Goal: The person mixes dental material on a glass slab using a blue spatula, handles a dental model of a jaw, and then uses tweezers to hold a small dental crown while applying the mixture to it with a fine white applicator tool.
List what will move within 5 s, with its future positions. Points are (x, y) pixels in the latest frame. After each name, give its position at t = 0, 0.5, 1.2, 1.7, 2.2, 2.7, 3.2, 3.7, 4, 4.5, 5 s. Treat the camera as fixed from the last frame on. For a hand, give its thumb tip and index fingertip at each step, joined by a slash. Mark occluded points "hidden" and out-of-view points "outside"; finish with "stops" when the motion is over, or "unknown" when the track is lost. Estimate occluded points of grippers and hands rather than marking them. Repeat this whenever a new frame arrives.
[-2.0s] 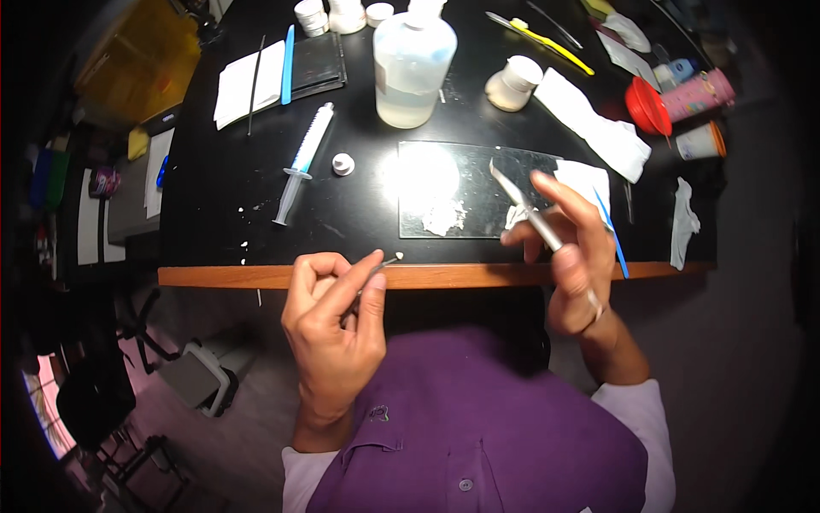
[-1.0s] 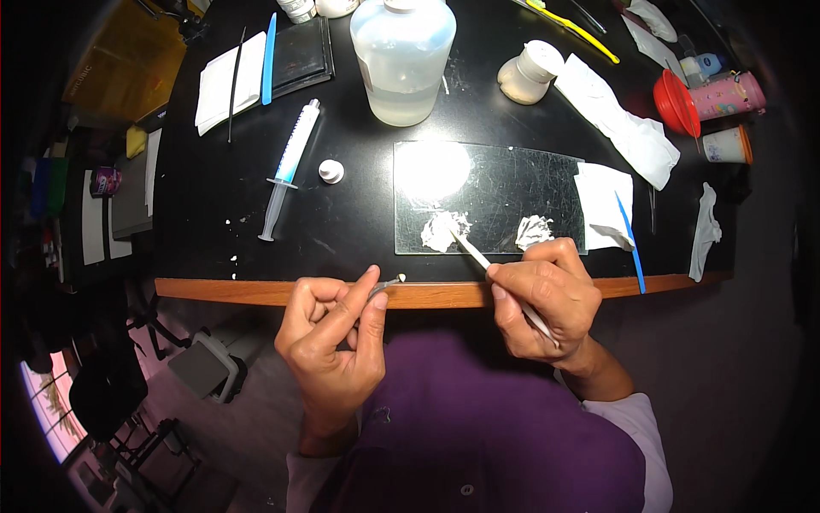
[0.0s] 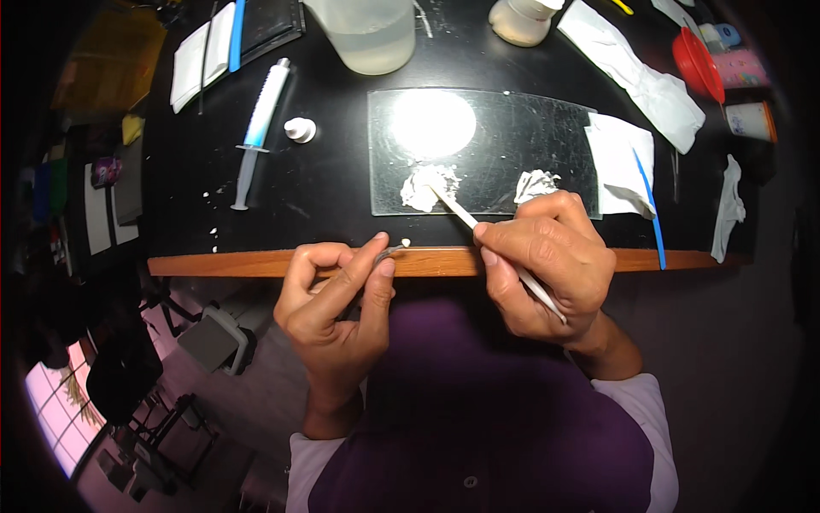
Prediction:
white applicator tool: (493, 244) (490, 245) (489, 256) (487, 288) (479, 293) (478, 293) (476, 292) (616, 259) (644, 242) (631, 267) (488, 260)
metal tweezers: (368, 268) (366, 270) (362, 275) (366, 271) (366, 272) (366, 271) (365, 272) (345, 282) (345, 277) (345, 276) (365, 265)
small dental crown: (406, 242) (401, 242) (391, 245) (396, 246) (398, 244) (397, 244) (397, 246) (371, 252) (369, 248) (375, 247) (398, 235)
left hand: (378, 258)/(382, 234) (382, 261)/(380, 236) (376, 259)/(378, 238) (381, 263)/(378, 237) (380, 263)/(379, 238) (378, 262)/(378, 241) (376, 263)/(379, 241) (365, 265)/(367, 242) (363, 262)/(366, 239) stops
right hand: (491, 259)/(479, 238) (486, 258)/(476, 239) (484, 261)/(477, 243) (496, 295)/(487, 287) (483, 297)/(473, 291) (481, 299)/(474, 292) (481, 301)/(473, 296) (612, 275)/(620, 260) (634, 250)/(642, 237) (618, 275)/(634, 263) (490, 266)/(488, 252)

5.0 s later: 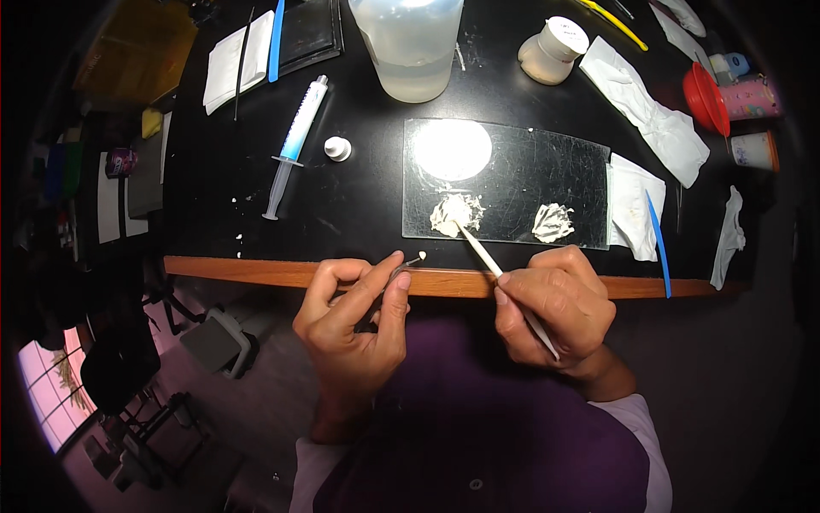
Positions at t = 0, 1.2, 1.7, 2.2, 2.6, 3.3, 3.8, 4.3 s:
white applicator tool: (506, 283) (485, 316) (485, 319) (503, 320) (486, 294) (479, 300) (482, 302) (503, 278)
metal tweezers: (389, 281) (381, 281) (380, 282) (388, 307) (383, 286) (384, 285) (384, 284) (395, 296)
small dental crown: (423, 255) (412, 260) (412, 260) (424, 270) (411, 241) (411, 243) (411, 241) (407, 257)
left hand: (394, 273)/(398, 255) (399, 277)/(397, 255) (399, 276)/(396, 254) (406, 286)/(411, 268) (401, 267)/(406, 258) (398, 268)/(405, 256) (401, 267)/(405, 257) (407, 284)/(411, 265)
right hand: (506, 289)/(507, 276) (481, 321)/(482, 318) (486, 325)/(483, 322) (494, 330)/(501, 324) (482, 306)/(485, 297) (474, 312)/(476, 305) (477, 313)/(479, 308) (504, 287)/(502, 272)

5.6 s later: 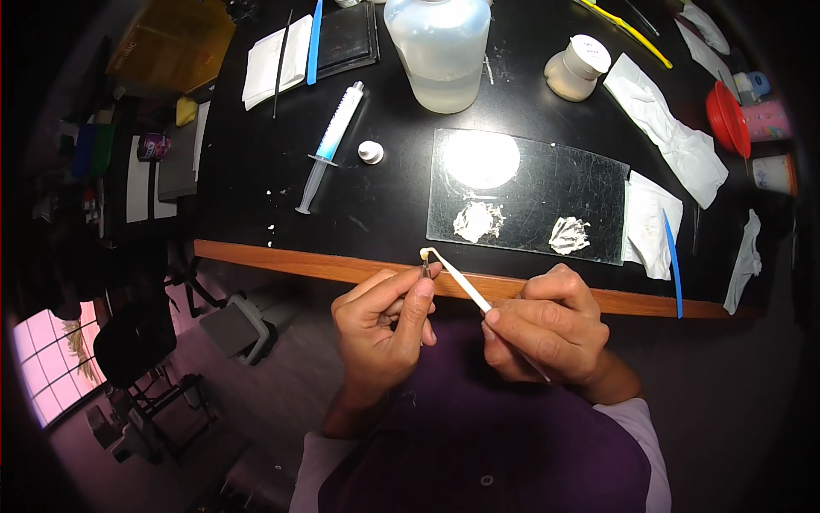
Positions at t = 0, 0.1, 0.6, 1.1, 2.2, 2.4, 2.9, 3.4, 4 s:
white applicator tool: (489, 312) (489, 313) (493, 313) (491, 314) (494, 314) (495, 315) (499, 311) (502, 306) (524, 288)
right hand: (484, 322)/(487, 316) (485, 323)/(485, 319) (486, 327)/(488, 322) (484, 330)/(487, 325) (483, 329)/(486, 322) (487, 326)/(490, 323) (490, 323)/(492, 321) (498, 315)/(502, 308) (520, 293)/(519, 283)

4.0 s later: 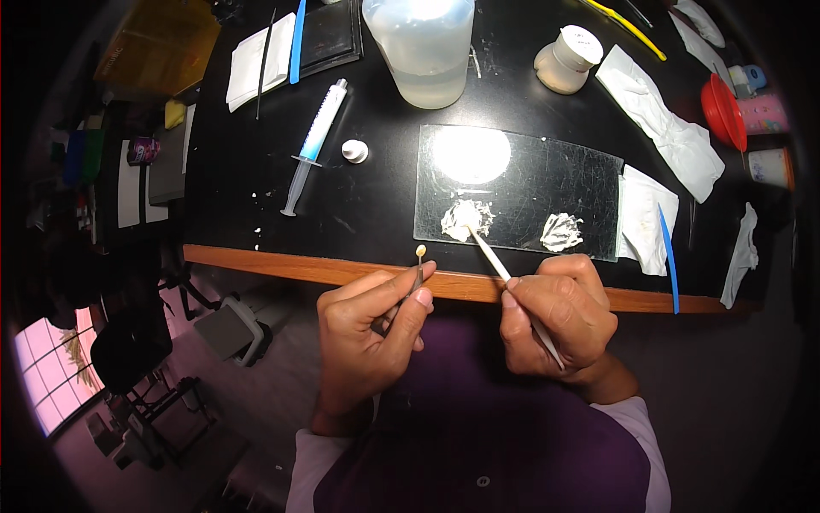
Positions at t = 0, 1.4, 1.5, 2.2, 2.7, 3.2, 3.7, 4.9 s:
white applicator tool: (515, 287) (524, 289) (516, 285) (485, 312) (484, 313) (484, 313) (486, 315) (498, 309)
metal tweezers: (413, 290) (407, 286) (400, 282) (390, 281) (390, 281) (394, 280) (391, 288) (411, 286)
small dental crown: (420, 250) (420, 255) (416, 253) (409, 254) (409, 255) (412, 254) (405, 262) (428, 252)
left hand: (423, 290)/(431, 263) (408, 287)/(421, 274) (401, 284)/(411, 285) (390, 283)/(404, 288) (390, 283)/(404, 287) (392, 284)/(405, 286) (374, 285)/(406, 303) (410, 287)/(419, 274)
right hand: (511, 292)/(510, 283) (518, 296)/(519, 285) (516, 292)/(514, 280) (483, 319)/(484, 315) (481, 321)/(484, 318) (481, 321)/(482, 318) (483, 325)/(486, 324) (491, 322)/(495, 319)

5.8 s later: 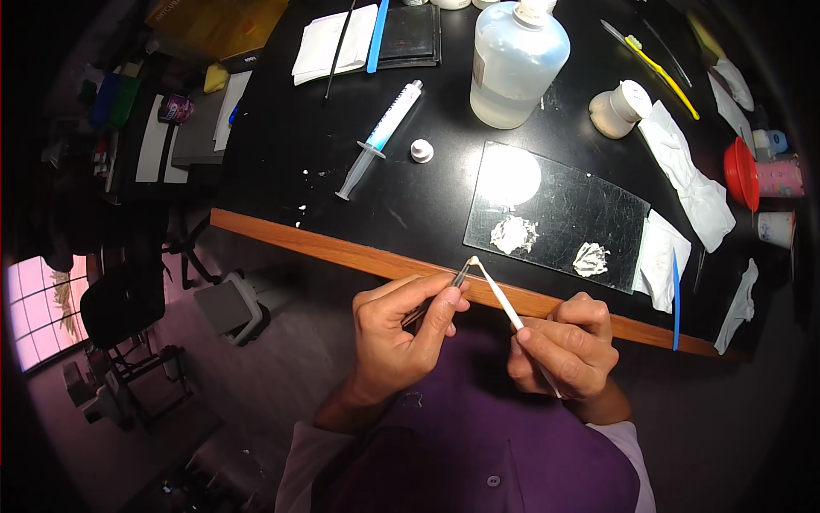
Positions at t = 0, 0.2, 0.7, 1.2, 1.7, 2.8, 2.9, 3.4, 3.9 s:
white applicator tool: (518, 323) (519, 325) (520, 324) (519, 323) (522, 325) (546, 311) (543, 311) (544, 298) (522, 315)
left hand: (455, 290)/(462, 275) (456, 290)/(463, 272) (458, 292)/(465, 273) (458, 292)/(464, 273) (461, 296)/(466, 268) (441, 275)/(446, 267) stops
right hand: (507, 334)/(515, 334) (509, 335)/(517, 336) (510, 335)/(517, 335) (510, 332)/(518, 333) (511, 336)/(518, 336) (541, 314)/(545, 301) (541, 315)/(545, 301) (538, 305)/(545, 289) (511, 326)/(518, 316)

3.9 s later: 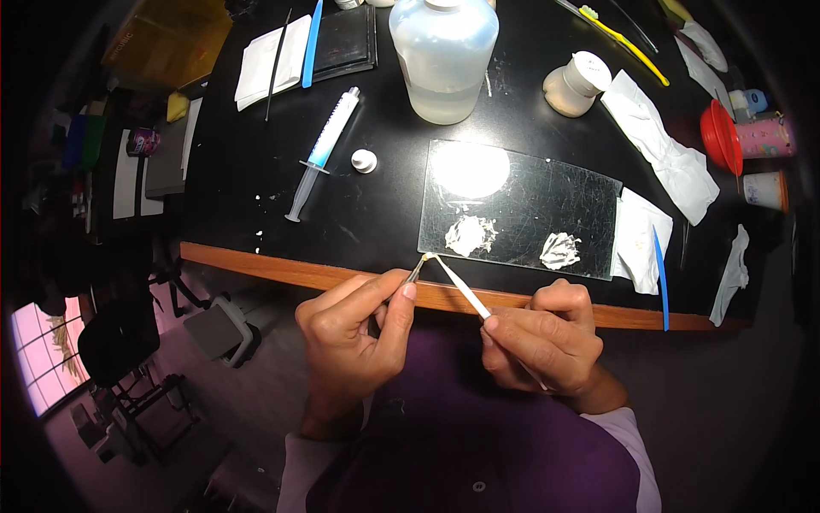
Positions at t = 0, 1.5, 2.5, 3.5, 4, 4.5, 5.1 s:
white applicator tool: (489, 318) (487, 319) (489, 319) (488, 321) (486, 321) (507, 317) (514, 321)
metal tweezers: (405, 285) (402, 285) (405, 287) (406, 291) (407, 290) (407, 302) (385, 305)
small dental crown: (427, 256) (424, 256) (426, 257) (428, 261) (429, 261) (429, 271) (390, 273)
left hand: (404, 282)/(406, 275) (402, 282)/(404, 272) (404, 285)/(407, 271) (409, 290)/(413, 269) (410, 290)/(413, 268) (412, 304)/(421, 285) (380, 309)/(404, 311)
right hand: (481, 329)/(483, 321) (479, 331)/(483, 325) (480, 331)/(484, 326) (479, 333)/(483, 328) (475, 335)/(479, 331) (498, 327)/(502, 318) (506, 328)/(511, 323)

